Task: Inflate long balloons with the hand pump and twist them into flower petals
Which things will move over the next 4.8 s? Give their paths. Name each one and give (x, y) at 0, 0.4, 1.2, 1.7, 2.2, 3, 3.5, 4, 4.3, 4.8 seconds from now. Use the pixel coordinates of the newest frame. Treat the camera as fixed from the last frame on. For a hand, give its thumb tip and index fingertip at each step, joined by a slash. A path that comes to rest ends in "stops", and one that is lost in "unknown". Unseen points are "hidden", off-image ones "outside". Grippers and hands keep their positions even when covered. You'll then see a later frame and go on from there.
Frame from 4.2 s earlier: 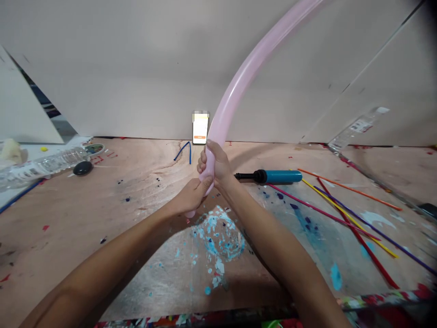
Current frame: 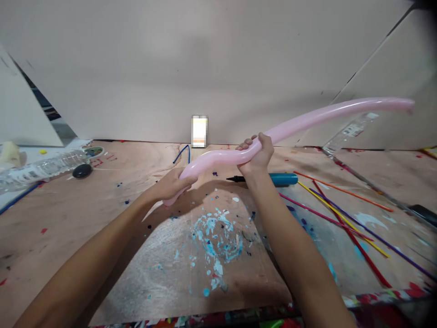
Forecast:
long pink balloon: (277, 134) (272, 130) (234, 144) (212, 195) (149, 170) (142, 183) (139, 186) (168, 185) (208, 186) (201, 177)
left hand: (198, 178)/(191, 186) (204, 197)/(197, 200) (210, 194)/(211, 189) (215, 192)/(215, 213) (114, 171)/(113, 164) (167, 186)/(165, 181) (167, 187)/(164, 181) (187, 190)/(180, 187) (201, 187)/(196, 186) (214, 185)/(204, 167)
right hand: (261, 133)/(258, 138) (265, 128)/(261, 134) (226, 142)/(224, 147) (268, 139)/(264, 144) (279, 147)/(277, 154) (269, 138)/(265, 142) (262, 136)/(255, 141) (243, 143)/(241, 149) (237, 145)/(236, 153) (237, 141)/(230, 144)

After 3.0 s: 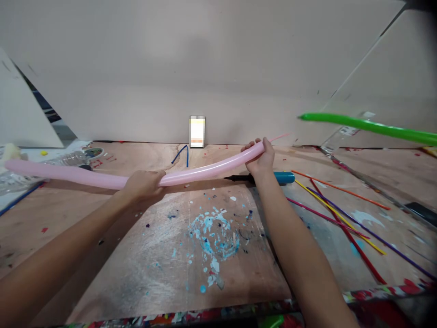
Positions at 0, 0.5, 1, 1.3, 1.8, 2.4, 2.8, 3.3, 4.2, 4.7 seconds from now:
long pink balloon: (140, 183) (136, 185) (166, 185) (204, 185) (197, 176) (168, 193) (146, 200) (145, 201) (124, 200) (116, 196)
left hand: (165, 186)/(163, 180) (165, 187)/(162, 181) (184, 190)/(178, 187) (198, 186)/(193, 185) (210, 184)/(200, 166) (209, 188)/(202, 173) (203, 191)/(200, 186) (205, 196)/(198, 190) (213, 156)/(222, 150) (223, 155)/(240, 163)
right hand: (265, 137)/(260, 141) (257, 135)/(251, 140) (238, 143)/(237, 149) (232, 145)/(232, 152) (232, 141)/(226, 143) (251, 137)/(249, 146) (260, 128)/(260, 137) (271, 124)/(259, 146) (219, 152)/(221, 170) (215, 158)/(215, 175)

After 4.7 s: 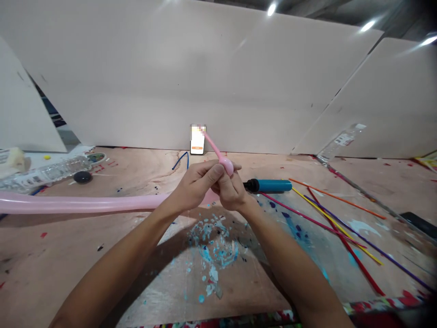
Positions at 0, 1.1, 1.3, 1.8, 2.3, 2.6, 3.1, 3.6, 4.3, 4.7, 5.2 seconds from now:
long pink balloon: (123, 202) (112, 208) (110, 209) (115, 206) (126, 215) (144, 209) (155, 200) (168, 197) (245, 154) (228, 179) (263, 151)
left hand: (223, 166)/(239, 173) (223, 166)/(228, 177) (222, 167)/(226, 180) (215, 182)/(219, 168) (223, 192)/(212, 184) (222, 189)/(214, 194) (213, 193)/(204, 184) (222, 191)/(209, 193) (217, 187)/(206, 175) (222, 189)/(211, 191) (223, 196)/(219, 178)
right hand: (216, 168)/(215, 183) (209, 176)/(201, 185) (208, 179)/(196, 181) (234, 144)/(230, 168) (224, 153)/(224, 169) (229, 149)/(233, 172) (265, 140)/(261, 152) (226, 153)/(233, 176) (241, 148)/(236, 153) (236, 150)/(238, 174) (260, 141)/(258, 161)

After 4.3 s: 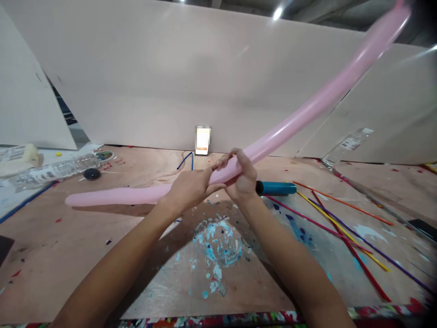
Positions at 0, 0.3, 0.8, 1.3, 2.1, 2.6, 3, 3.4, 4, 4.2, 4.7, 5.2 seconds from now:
long pink balloon: (251, 155) (234, 178) (270, 152) (267, 142) (301, 150) (285, 128) (280, 133) (293, 129) (291, 112) (284, 117) (286, 122) (266, 119)
left hand: (223, 186)/(212, 174) (228, 188)/(217, 191) (229, 194)/(225, 177) (224, 189)/(216, 173) (219, 191)/(211, 175) (227, 191)/(219, 180) (227, 191)/(217, 194) (228, 192)/(223, 180) (229, 188)/(223, 192) (224, 187)/(221, 197) (222, 183)/(220, 198) (236, 186)/(229, 203)
right hand: (248, 148)/(243, 154) (243, 150)/(245, 174) (268, 142)/(265, 161) (234, 155)/(231, 164) (313, 133)/(296, 144) (242, 153)/(238, 164) (234, 156)/(238, 177) (257, 144)/(251, 155) (240, 153)/(238, 165) (234, 155)/(238, 176) (273, 137)/(256, 140) (259, 141)/(241, 154)

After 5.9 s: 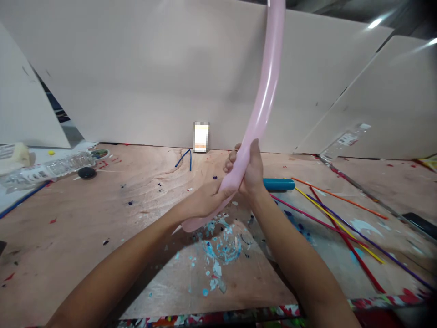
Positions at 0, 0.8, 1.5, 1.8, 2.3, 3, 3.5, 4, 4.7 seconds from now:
long pink balloon: (261, 112) (267, 114) (240, 123) (291, 137) (261, 146) (269, 142) (288, 129) (290, 113) (288, 117)
left hand: (235, 186)/(231, 195) (237, 189)/(223, 186) (229, 187)/(220, 195) (202, 185)/(195, 175) (224, 192)/(210, 180) (225, 191)/(217, 176) (216, 188)/(203, 177) (221, 190)/(213, 193) (224, 190)/(213, 188)
right hand: (257, 139)/(237, 150) (273, 141)/(244, 155) (253, 142)/(232, 157) (278, 135)/(265, 135) (244, 152)/(241, 158) (258, 149)/(255, 155) (256, 142)/(246, 145) (237, 156)/(236, 164) (247, 146)/(243, 157)

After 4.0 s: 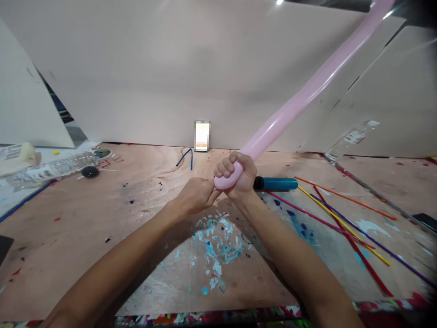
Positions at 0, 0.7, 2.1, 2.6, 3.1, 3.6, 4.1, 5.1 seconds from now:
long pink balloon: (290, 110) (289, 114) (381, 218) (387, 185) (419, 202) (399, 203) (344, 219) (300, 187)
left hand: (221, 190)/(213, 192) (223, 189)/(213, 187) (225, 208)/(220, 205) (224, 197)/(226, 212) (224, 208)/(220, 215) (223, 227)/(225, 209) (217, 232)/(217, 208) (205, 211)/(208, 210)
right hand: (236, 154)/(235, 163) (246, 144)/(242, 156) (232, 208)/(229, 200) (224, 224)/(223, 196) (236, 216)/(235, 195) (237, 218)/(234, 199) (242, 228)/(237, 208) (211, 217)/(210, 200)

